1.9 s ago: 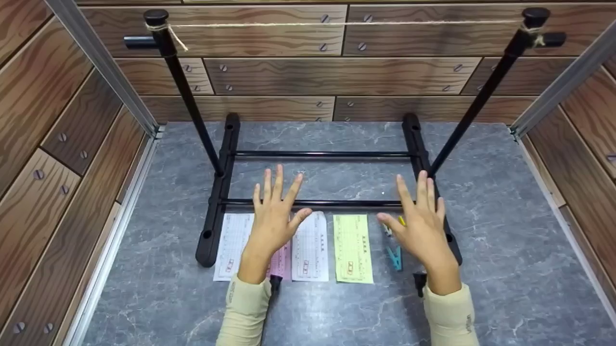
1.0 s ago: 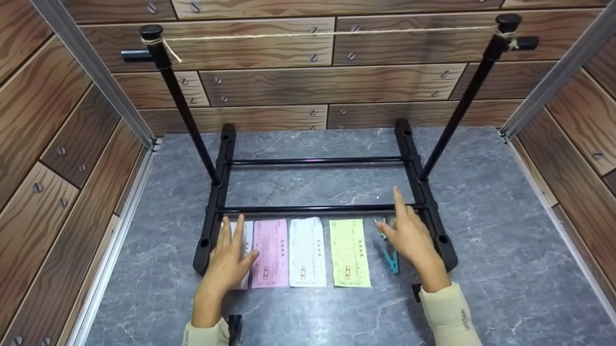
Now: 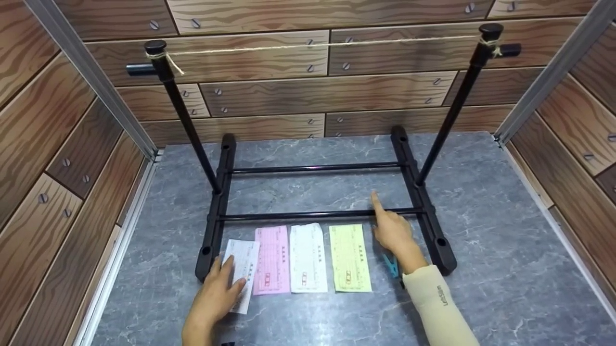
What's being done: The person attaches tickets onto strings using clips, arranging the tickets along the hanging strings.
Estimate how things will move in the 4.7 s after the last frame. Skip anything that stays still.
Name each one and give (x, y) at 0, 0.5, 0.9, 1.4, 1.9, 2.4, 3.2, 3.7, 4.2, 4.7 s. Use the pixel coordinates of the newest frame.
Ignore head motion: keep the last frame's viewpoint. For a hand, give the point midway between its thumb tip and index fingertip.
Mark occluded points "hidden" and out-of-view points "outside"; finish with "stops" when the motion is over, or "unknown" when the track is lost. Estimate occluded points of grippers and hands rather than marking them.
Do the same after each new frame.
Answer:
white paper ticket: (243, 273) (241, 278) (240, 279) (242, 285) (239, 269) (241, 259) (206, 216) (190, 194) (184, 156) (202, 130)
gray clothespin: (376, 221) (375, 214) (376, 211) (379, 206) (383, 203) (382, 201) (371, 197) (360, 195) (355, 194) (350, 191)
left hand: (250, 270) (245, 284) (240, 289) (234, 285) (234, 276) (237, 265) (236, 218) (235, 192) (228, 158) (237, 143)
right hand: (381, 213) (382, 215) (382, 210) (384, 207) (389, 204) (390, 200) (376, 196) (367, 196) (361, 194) (356, 192)

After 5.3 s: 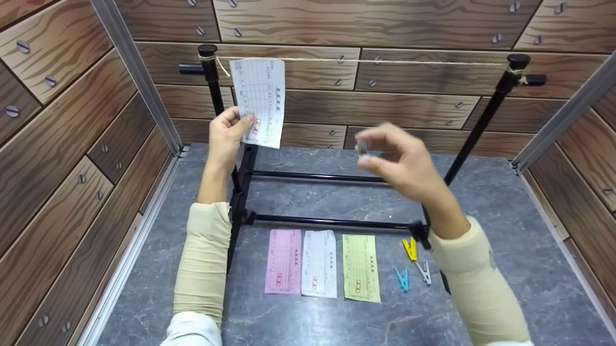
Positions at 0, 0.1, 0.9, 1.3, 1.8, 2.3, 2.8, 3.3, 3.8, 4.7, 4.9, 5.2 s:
gray clothespin: (362, 149) (357, 135) (279, 42) (243, 35) (247, 44) (243, 54) (244, 57) (243, 55) stops
left hand: (267, 124) (265, 122) (262, 120) (257, 119) (261, 119) (257, 119) (257, 120) (255, 119) (257, 125) (247, 151) (247, 163) (253, 189)
right hand: (366, 158) (361, 144) (285, 49) (251, 38) (256, 39) (250, 48) (251, 50) (246, 47) (256, 36) (349, 83) (379, 114) (399, 157)

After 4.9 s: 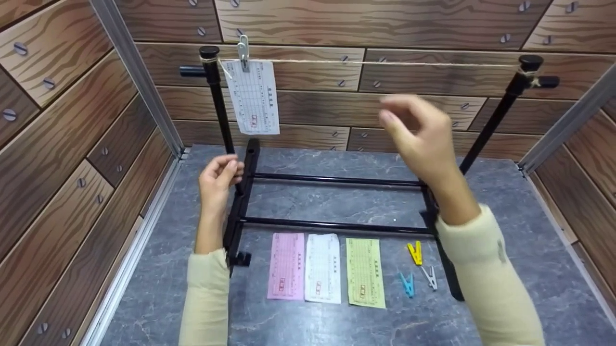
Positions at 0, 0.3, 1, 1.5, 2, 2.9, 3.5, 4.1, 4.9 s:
pink paper ticket: (287, 266) (287, 266) (287, 266) (287, 266) (288, 265) (275, 267) (267, 263) (267, 262) (269, 252)
yellow clothespin: (415, 253) (415, 253) (415, 253) (415, 253) (410, 247) (414, 242) stops
left hand: (249, 166) (256, 193) (265, 233) (276, 251) (286, 268) (275, 268) (272, 266) (277, 270) (270, 250)
right hand: (386, 118) (406, 161) (429, 211) (424, 239) (416, 250) (420, 243) (418, 239) stops

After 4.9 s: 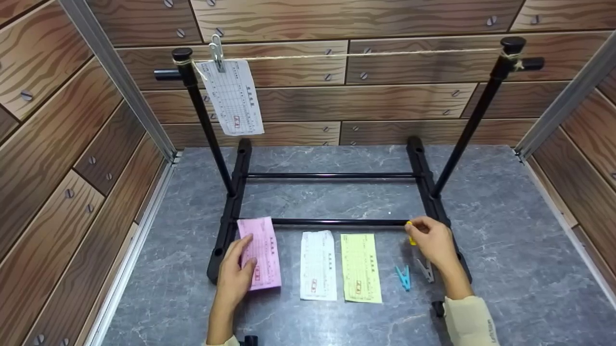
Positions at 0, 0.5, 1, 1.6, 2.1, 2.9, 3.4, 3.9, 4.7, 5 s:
pink paper ticket: (261, 253) (264, 244) (263, 239) (267, 225) (270, 207) (273, 166) (274, 140) (280, 113) (284, 102) (284, 101)
yellow clothespin: (411, 233) (413, 232) (414, 231) (415, 230) (416, 229) (413, 227) (411, 225) (410, 221) (408, 199) (401, 174)
left hand: (263, 250) (265, 242) (263, 234) (267, 222) (269, 205) (272, 165) (275, 142) (282, 115) (285, 105) (285, 105)
right hand: (413, 227) (417, 222) (418, 223) (419, 223) (419, 223) (416, 222) (416, 221) (415, 217) (412, 196) (406, 177)

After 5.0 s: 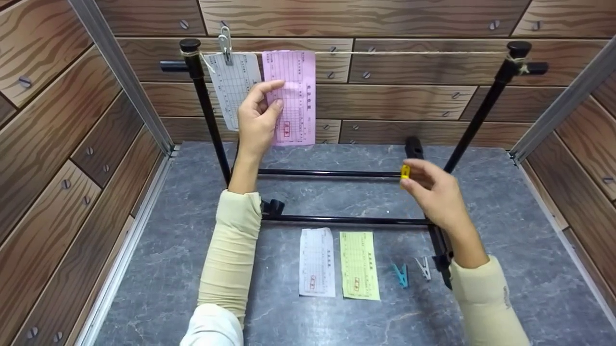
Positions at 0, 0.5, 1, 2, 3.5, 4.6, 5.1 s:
yellow clothespin: (405, 173) (386, 135) (361, 107) (323, 47) (291, 48) stops
right hand: (408, 176) (395, 140) (370, 111) (336, 48) (304, 43) (320, 35) (288, 37)

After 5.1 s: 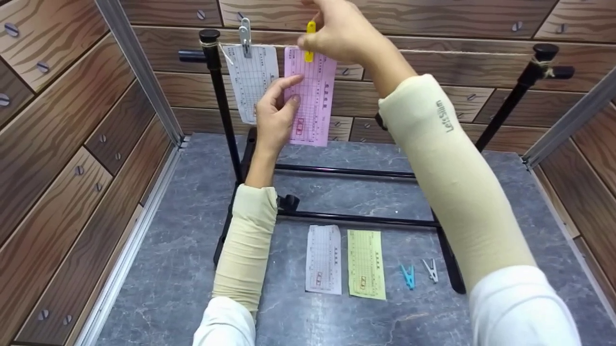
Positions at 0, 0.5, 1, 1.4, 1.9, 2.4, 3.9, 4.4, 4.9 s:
left hand: (309, 97) (309, 96) (311, 95) (309, 97) (308, 99) (306, 104) (285, 210) (294, 237) (311, 251)
right hand: (309, 31) (314, 47) (314, 52) (311, 52) (314, 41) (329, 34) (446, 174) (432, 225) (407, 259)

